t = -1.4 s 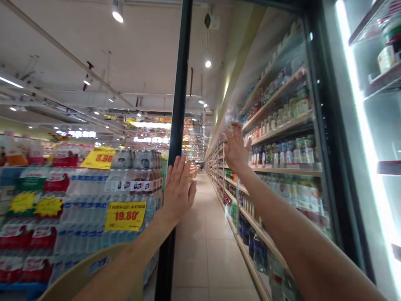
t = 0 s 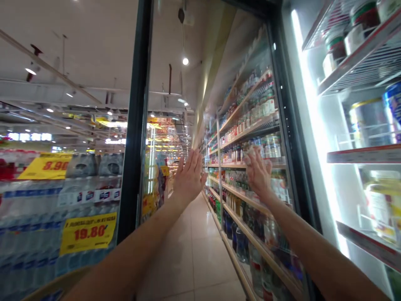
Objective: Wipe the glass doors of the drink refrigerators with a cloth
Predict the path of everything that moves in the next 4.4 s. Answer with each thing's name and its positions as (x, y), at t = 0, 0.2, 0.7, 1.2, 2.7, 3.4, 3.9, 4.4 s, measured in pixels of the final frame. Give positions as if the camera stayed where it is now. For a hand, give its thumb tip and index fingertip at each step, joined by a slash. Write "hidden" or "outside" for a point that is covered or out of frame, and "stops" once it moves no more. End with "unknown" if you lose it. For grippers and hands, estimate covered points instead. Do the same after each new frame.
small pale patterned cloth: (252, 155) (250, 159) (246, 179) (265, 180) (272, 237) (274, 260) (252, 260) (253, 233)
left hand: (205, 172)/(203, 153) (207, 178)/(205, 159) (215, 200)/(213, 179) (216, 213)/(214, 190) (211, 259)/(209, 234) (210, 276)/(209, 249) stops
right hand: (248, 166)/(247, 154) (247, 169)/(246, 156) (248, 190)/(243, 177) (257, 194)/(257, 178) (265, 245)/(271, 229) (261, 270)/(267, 253) (253, 272)/(250, 254) (247, 246)/(246, 230)

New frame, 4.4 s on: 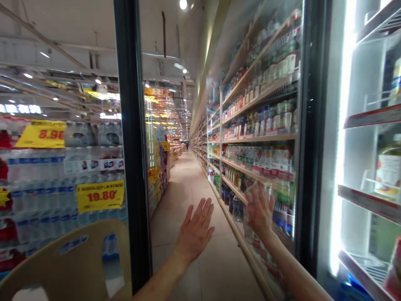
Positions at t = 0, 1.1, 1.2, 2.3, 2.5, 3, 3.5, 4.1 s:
small pale patterned cloth: (256, 193) (254, 166) (276, 154) (261, 126) (230, 122) (203, 119) (151, 140) (184, 144)
left hand: (213, 225)/(213, 206) (207, 204)/(204, 182) (206, 199)/(201, 177) (191, 166)/(187, 144) (190, 162)/(185, 140) (179, 161)/(174, 138) (141, 151)/(130, 118) (197, 163)/(190, 143)
right hand: (248, 203)/(249, 190) (251, 175)/(250, 161) (262, 165)/(269, 151) (252, 138)/(255, 122) (231, 136)/(228, 119) (206, 131)/(197, 116) (162, 154)/(146, 146) (209, 172)/(207, 156)

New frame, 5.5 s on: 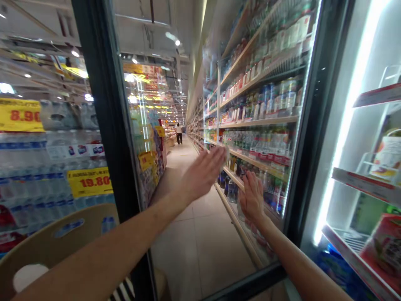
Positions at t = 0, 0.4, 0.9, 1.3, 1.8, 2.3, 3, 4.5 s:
small pale patterned cloth: (221, 154) (230, 163) (230, 203) (231, 191) (230, 133) (245, 158) (250, 138) (214, 138)
left hand: (214, 171)/(227, 155) (222, 179)/(234, 166) (224, 206)/(235, 199) (223, 195)/(236, 188) (226, 160)/(236, 146) (239, 160)/(251, 153) (247, 145)/(258, 137) (203, 155)/(205, 133)
right hand: (241, 190)/(245, 176) (245, 191)/(248, 177) (247, 189)/(248, 175) (248, 187)/(250, 172) (248, 178)/(251, 162) (257, 171)/(260, 155) (261, 166)/(264, 150) (205, 165)/(208, 141)

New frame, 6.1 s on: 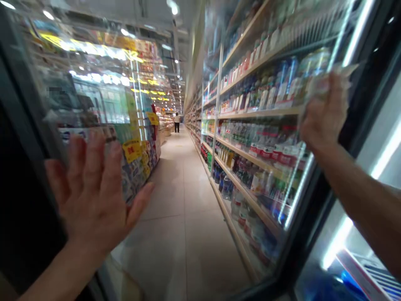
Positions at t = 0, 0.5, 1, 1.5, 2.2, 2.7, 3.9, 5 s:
small pale patterned cloth: (329, 85) (251, 88) outside (379, 33) (339, 41) (304, 31) (278, 86) (289, 127)
left hand: (152, 186)/(116, 145) (140, 181)/(109, 146) (141, 184)/(114, 149) (106, 68)/outside (112, 74)/outside (117, 78)/(72, 5) (116, 79)/outside (160, 134)/(144, 81)
right hand: (315, 102)/(328, 70) (265, 105)/(258, 79) outside (357, 24)/outside (308, 52)/(319, 27) (289, 54)/(300, 22) (274, 106)/(274, 78) (270, 144)/(276, 121)

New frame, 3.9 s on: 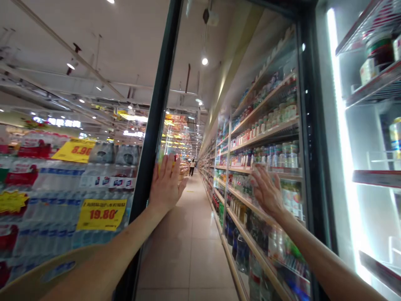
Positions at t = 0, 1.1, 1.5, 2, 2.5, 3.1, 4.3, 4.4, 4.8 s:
small pale patterned cloth: (258, 173) (270, 197) (287, 198) (267, 200) (241, 225) (269, 221) (234, 254) (222, 261) (217, 265)
left hand: (185, 177)/(179, 157) (197, 199)/(195, 179) (199, 200)/(196, 179) (199, 200)/(196, 179) (199, 200)/(196, 180) (198, 200)/(196, 179) (216, 237)/(217, 216) (220, 264)/(224, 243) (207, 271)/(215, 262)
right hand: (258, 184)/(255, 169) (261, 207)/(261, 192) (272, 207)/(277, 193) (257, 213)/(262, 198) (245, 234)/(240, 219) (260, 233)/(267, 218) (241, 239)/(240, 227) (231, 242)/(227, 235) (216, 282)/(215, 260)

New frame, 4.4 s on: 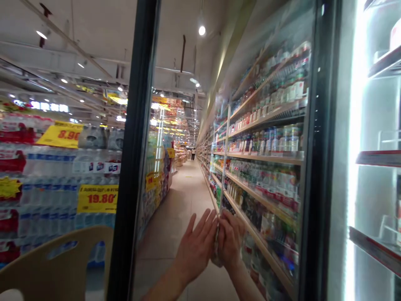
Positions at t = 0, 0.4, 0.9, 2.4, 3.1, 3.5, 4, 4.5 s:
small pale patterned cloth: (218, 240) (213, 244) (195, 215) (211, 131) (262, 155) (252, 171) (264, 187) (269, 208)
left hand: (216, 242)/(220, 224) (203, 250)/(212, 241) (177, 221)/(176, 201) (189, 159)/(183, 135) (227, 177)/(225, 156) (228, 179)/(225, 159) (228, 191)/(227, 170) (222, 207)/(223, 185)
right hand: (227, 223)/(223, 216) (212, 258)/(211, 239) (198, 225)/(191, 210) (211, 136)/(209, 122) (260, 160)/(262, 147) (253, 178)/(253, 163) (258, 194)/(261, 178) (263, 210)/(271, 196)

